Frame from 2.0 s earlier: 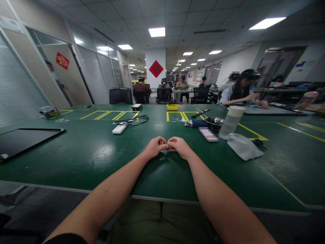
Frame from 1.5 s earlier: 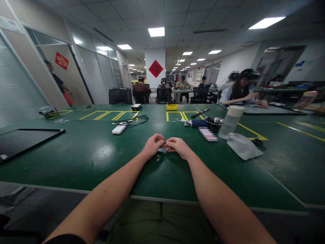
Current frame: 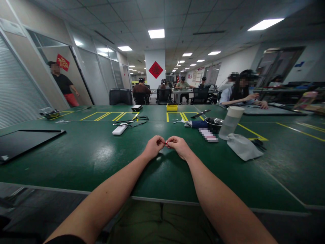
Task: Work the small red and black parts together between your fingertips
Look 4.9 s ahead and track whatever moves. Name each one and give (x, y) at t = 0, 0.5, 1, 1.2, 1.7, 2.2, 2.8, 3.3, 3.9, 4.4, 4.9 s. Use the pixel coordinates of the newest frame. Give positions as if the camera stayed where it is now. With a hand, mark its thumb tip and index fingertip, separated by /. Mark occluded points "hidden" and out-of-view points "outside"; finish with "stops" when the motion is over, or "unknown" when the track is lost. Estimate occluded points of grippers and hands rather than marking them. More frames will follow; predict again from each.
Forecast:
left hand: (164, 145)/(165, 144) (166, 145)/(165, 143) (165, 144)/(165, 143) (166, 145)/(165, 143) (164, 144)/(164, 141) (165, 143)/(164, 139) (165, 143)/(165, 140) (166, 143)/(166, 141) (166, 143)/(166, 141) (166, 141)/(167, 141) (161, 138)/(165, 144)

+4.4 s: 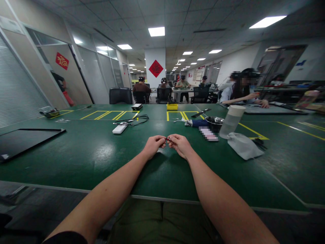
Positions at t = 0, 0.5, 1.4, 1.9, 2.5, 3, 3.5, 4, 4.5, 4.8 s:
small red and black parts: (167, 140) (165, 141) (95, 150) (99, 151) (165, 142) (164, 149) (165, 147) (166, 146) (166, 143) (165, 146)
left hand: (166, 140)/(167, 140) (162, 137)/(166, 143) (92, 145)/(96, 144) (96, 137)/(103, 139) (164, 135)/(166, 138) (161, 148)/(165, 145) (163, 148)/(166, 147) (164, 149)/(167, 147) (163, 145)/(166, 143) (163, 144)/(166, 142)
right hand: (171, 138)/(169, 138) (165, 142)/(166, 143) (167, 140)/(167, 145) (168, 138)/(167, 144) (172, 135)/(171, 142) (169, 148)/(167, 148) (166, 151)/(167, 151) (168, 146)/(168, 145) (168, 143)/(168, 141) (169, 141)/(168, 140)

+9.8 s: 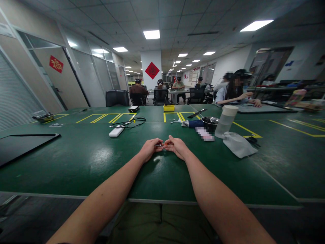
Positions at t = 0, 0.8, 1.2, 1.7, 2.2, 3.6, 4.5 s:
left hand: (159, 139)/(162, 142) (158, 138)/(163, 142) (162, 147)/(163, 143) (161, 145)/(163, 142) (160, 143)/(163, 142) (161, 146)/(163, 143) (162, 148)/(164, 144)
right hand: (169, 136)/(166, 142) (168, 138)/(166, 143) (166, 147)/(165, 144) (168, 137)/(165, 143) (169, 138)/(165, 143) (166, 139)/(166, 144) (165, 147)/(165, 144)

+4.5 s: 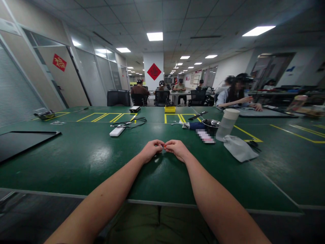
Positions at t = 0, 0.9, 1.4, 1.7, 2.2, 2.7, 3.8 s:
right hand: (166, 148)/(166, 146) (168, 142)/(166, 145) (166, 148)/(166, 145) (166, 148)/(166, 145) (167, 144)/(166, 145) (167, 145)/(166, 146) (166, 148)/(165, 146)

